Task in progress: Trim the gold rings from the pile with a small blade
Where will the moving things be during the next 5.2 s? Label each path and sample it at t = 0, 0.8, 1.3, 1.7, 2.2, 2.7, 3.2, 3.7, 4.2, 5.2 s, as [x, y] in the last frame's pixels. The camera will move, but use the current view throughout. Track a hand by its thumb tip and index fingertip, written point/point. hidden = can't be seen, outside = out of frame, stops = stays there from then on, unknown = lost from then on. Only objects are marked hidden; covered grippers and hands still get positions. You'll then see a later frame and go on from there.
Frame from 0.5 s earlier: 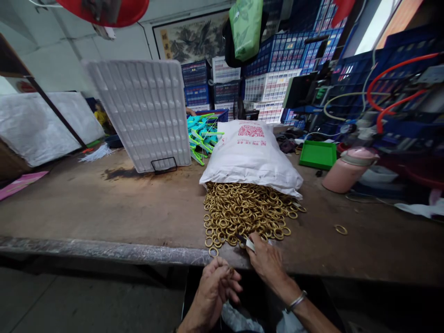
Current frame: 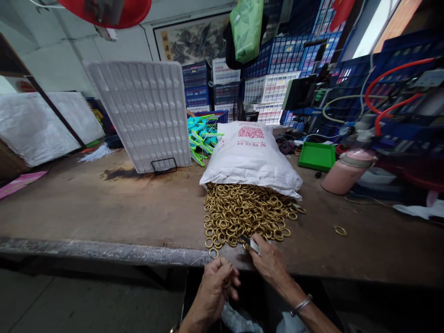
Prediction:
small blade with white handle: [253, 244] [249, 253] [246, 252] [243, 250] [243, 256] [247, 254] [237, 267] [233, 251] [216, 244] [234, 254]
gold ring: [227, 283] hidden hidden hidden hidden hidden hidden [219, 298] [211, 290] hidden
gold ring: [246, 247] [238, 266] [237, 267] [233, 263] [232, 264] [232, 261] [228, 266] [229, 272] [217, 280] hidden
left hand: [233, 262]/[234, 271] [237, 270]/[247, 270] [238, 272]/[244, 270] [235, 264]/[233, 270] [236, 263]/[236, 275] [235, 259]/[234, 272] [232, 261]/[231, 271] [226, 268]/[230, 281] [216, 263]/[222, 271] [223, 249]/[224, 257]
right hand: [253, 246]/[251, 248] [241, 264]/[251, 270] [238, 262]/[248, 272] [234, 253]/[238, 268] [233, 256]/[237, 271] [240, 256]/[243, 269] [248, 277]/[237, 272] [246, 259]/[236, 253] [229, 248]/[223, 242] [227, 251]/[227, 260]

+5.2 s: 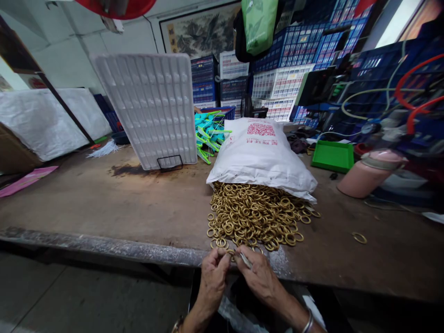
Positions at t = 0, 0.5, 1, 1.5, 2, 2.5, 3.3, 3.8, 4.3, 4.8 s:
small blade with white handle: [243, 258] [243, 252] [244, 252] [239, 255] [241, 255] [243, 253] [236, 267] [233, 261] [234, 269] [234, 269]
gold ring: [230, 252] [232, 258] [232, 260] [228, 258] [231, 260] [230, 263] [226, 265] [229, 268] [222, 269] [223, 269]
left hand: [232, 253]/[232, 261] [234, 258]/[235, 272] [231, 256]/[233, 268] [230, 257]/[230, 269] [234, 261]/[234, 274] [232, 262]/[232, 275] [232, 262]/[231, 271] [231, 265]/[231, 277] [229, 265]/[228, 275] [228, 264]/[226, 273]
right hand: [236, 255]/[235, 264] [234, 250]/[236, 263] [234, 249]/[238, 262] [230, 250]/[234, 263] [232, 253]/[235, 265] [234, 253]/[238, 266] [247, 278]/[235, 270] stops

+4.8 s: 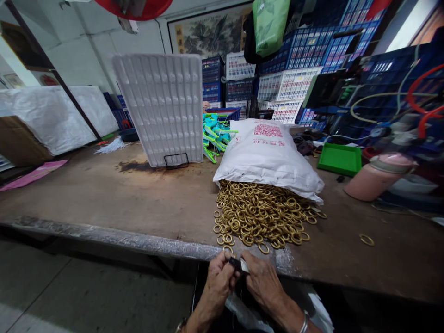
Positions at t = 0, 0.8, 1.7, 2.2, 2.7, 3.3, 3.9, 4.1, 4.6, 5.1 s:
small blade with white handle: [240, 265] [264, 245] [260, 252] [262, 260] [300, 246] [292, 251] [278, 252] [279, 250] [266, 264] [264, 263]
gold ring: [231, 263] [238, 272] hidden hidden hidden hidden hidden hidden hidden hidden
gold ring: [264, 248] [262, 248] hidden hidden [288, 251] [286, 265] [273, 259] [271, 260] [266, 256] [262, 256]
left hand: [237, 257]/[234, 267] [237, 265]/[240, 279] unknown
right hand: [252, 271]/[240, 265] [271, 252]/[266, 247] [274, 261]/[265, 249] [271, 262]/[267, 258] [288, 251]/[290, 254] [283, 265]/[281, 263] [269, 253]/[273, 267] [269, 250]/[271, 266] [275, 272]/[265, 268] [276, 275]/[264, 268]

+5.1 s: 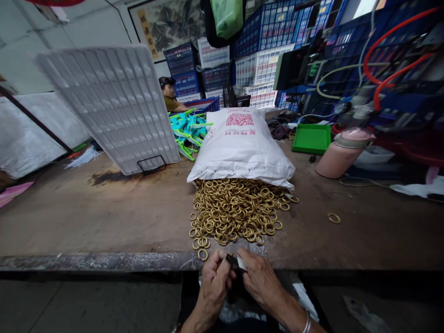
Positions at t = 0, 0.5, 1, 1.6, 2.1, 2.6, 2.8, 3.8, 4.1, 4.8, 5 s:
small blade with white handle: [237, 262] [237, 254] [274, 226] [243, 244] [235, 250] [231, 261] [229, 261] [279, 223] [282, 226] [222, 262] [223, 263]
gold ring: [228, 260] [232, 268] hidden hidden hidden hidden hidden hidden hidden hidden hidden
gold ring: hidden hidden hidden [228, 249] [223, 260] [221, 261] [218, 261] hidden hidden hidden hidden
gold ring: hidden hidden hidden hidden hidden hidden hidden hidden [274, 224] [214, 262] [215, 263]
left hand: [230, 256]/[229, 267] [232, 268]/[232, 283] [235, 264]/[235, 264] [227, 252]/[228, 255] [226, 258]/[226, 273] [222, 256]/[224, 267] [223, 257]/[222, 268] [229, 263]/[228, 263] [228, 269]/[230, 269] [216, 260]/[220, 266] [216, 260]/[219, 267]
right hand: [249, 272]/[238, 267] [249, 268]/[238, 260] [275, 226]/[272, 223] [230, 246]/[233, 253] [225, 250]/[230, 261] [237, 268]/[231, 269] [240, 272]/[229, 268] [280, 224]/[278, 224] [278, 226]/[277, 230] [227, 259]/[221, 258] [228, 261]/[221, 259]

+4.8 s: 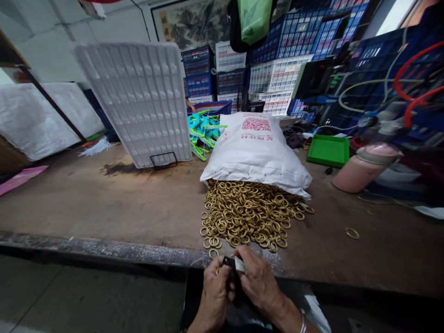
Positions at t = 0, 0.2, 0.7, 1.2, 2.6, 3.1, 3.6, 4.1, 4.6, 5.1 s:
small blade with white handle: [235, 264] [236, 264] [245, 259] [245, 260] [245, 257] [235, 266] [238, 256] [211, 252] [234, 243] [244, 247]
gold ring: [228, 263] [229, 264] [231, 263] [231, 263] [230, 265] [226, 263] [231, 272] [205, 277] [206, 267] hidden
gold ring: hidden hidden hidden hidden hidden hidden hidden hidden [222, 250] [230, 257]
left hand: [231, 261]/[233, 268] [231, 261]/[232, 269] [234, 262]/[235, 273] [234, 261]/[233, 274] [232, 261]/[233, 275] [228, 259]/[229, 270] [232, 272]/[233, 289] [203, 267]/[208, 267] [206, 252]/[208, 255] [228, 253]/[231, 266]
right hand: [241, 261]/[234, 260] [241, 264]/[234, 261] [235, 255]/[240, 267] [235, 256]/[239, 268] [233, 255]/[236, 267] [245, 275]/[233, 270] [250, 265]/[240, 260] [224, 256]/[214, 247] [224, 242]/[225, 254] [231, 248]/[234, 263]

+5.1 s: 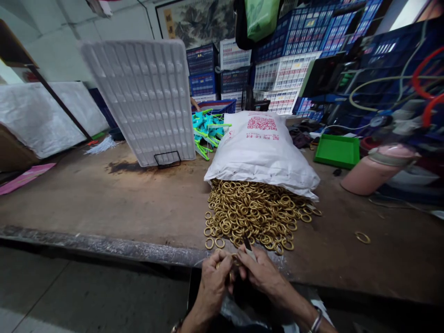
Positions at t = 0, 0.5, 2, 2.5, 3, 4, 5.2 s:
small blade with white handle: [249, 249] [253, 250] [389, 241] [341, 234] [248, 263] [248, 260] [234, 254]
gold ring: [362, 238] [362, 238] [362, 238] [334, 238] [235, 262] [235, 264] [224, 290]
right hand: [236, 250]/[238, 265] [242, 251]/[245, 259] [381, 242]/[377, 241] [337, 239]/[334, 239] [241, 259]/[240, 265] [244, 264]/[240, 269] [244, 263]/[234, 257]

